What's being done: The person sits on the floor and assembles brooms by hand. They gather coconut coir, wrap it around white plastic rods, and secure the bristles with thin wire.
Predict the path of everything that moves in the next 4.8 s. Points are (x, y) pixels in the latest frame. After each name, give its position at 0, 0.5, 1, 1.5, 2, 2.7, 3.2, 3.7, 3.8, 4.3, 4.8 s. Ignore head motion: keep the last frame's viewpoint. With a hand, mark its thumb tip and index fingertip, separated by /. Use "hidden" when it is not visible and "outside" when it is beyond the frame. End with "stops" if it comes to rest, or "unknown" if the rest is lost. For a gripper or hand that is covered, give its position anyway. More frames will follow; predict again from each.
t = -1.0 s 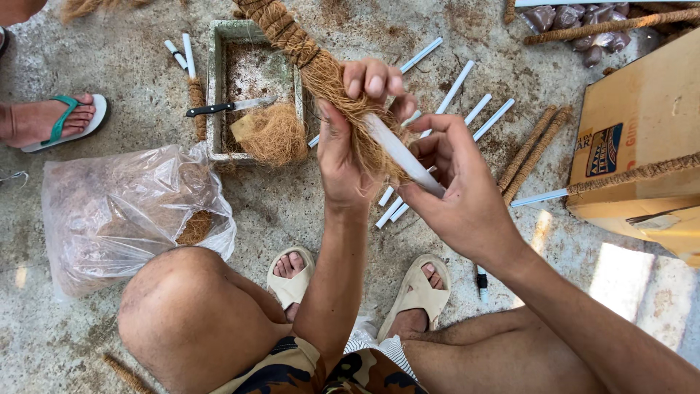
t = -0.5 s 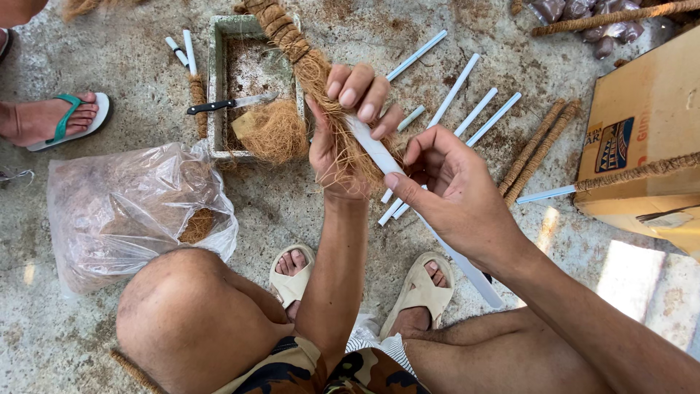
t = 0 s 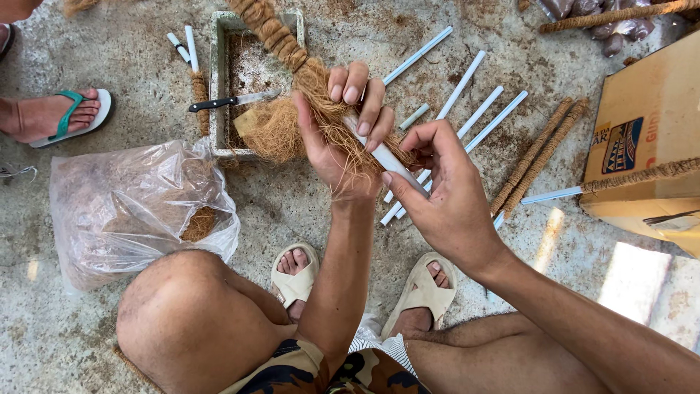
white rod partly wrapped in coir: (348, 118) (338, 121) (353, 135) (258, 174) (266, 176) (315, 135) (287, 156) (304, 168) (303, 178) (324, 198) (325, 198)
loose clump of brown coir: (273, 127) (273, 127) (273, 127) (259, 121) (275, 111) (339, 99) (439, 17) (439, 35) (437, 49) (398, 98) (390, 116)
left hand: (287, 99)/(336, 101) (272, 89)/(325, 107) (314, 89)/(348, 110) (217, 156)/(250, 157) (243, 140)/(257, 154) (316, 116)/(312, 119) (278, 121)/(290, 128) (302, 136)/(304, 150) (300, 142)/(310, 147) (335, 170)/(335, 184) (335, 183)/(309, 184)
right hand: (384, 174)/(403, 149) (377, 171)/(391, 150) (402, 132)/(409, 125) (268, 117)/(254, 102) (283, 92)/(284, 91) (360, 84)/(361, 85) (455, 24)/(459, 19) (451, 45)/(456, 40) (444, 55)/(449, 50) (415, 97)/(418, 91) (405, 114)/(408, 110)

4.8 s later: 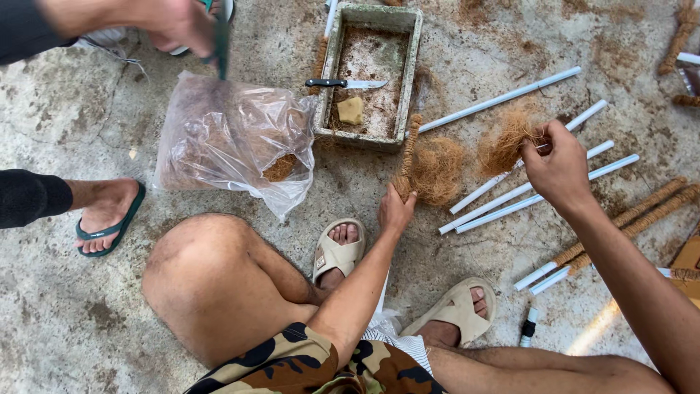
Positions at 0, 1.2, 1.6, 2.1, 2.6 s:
loose clump of brown coir: (510, 140) (507, 134) (522, 132) (678, 106) (659, 138)
left hand: (419, 186)/(391, 179) (483, 152)/(478, 160) (485, 150)/(476, 159) (441, 132)/(434, 134) (519, 130)/(516, 121)
right hand: (526, 144)/(530, 141) (549, 133)/(556, 126) (589, 119)/(594, 122) outside/(692, 114) (655, 135)/(641, 128)

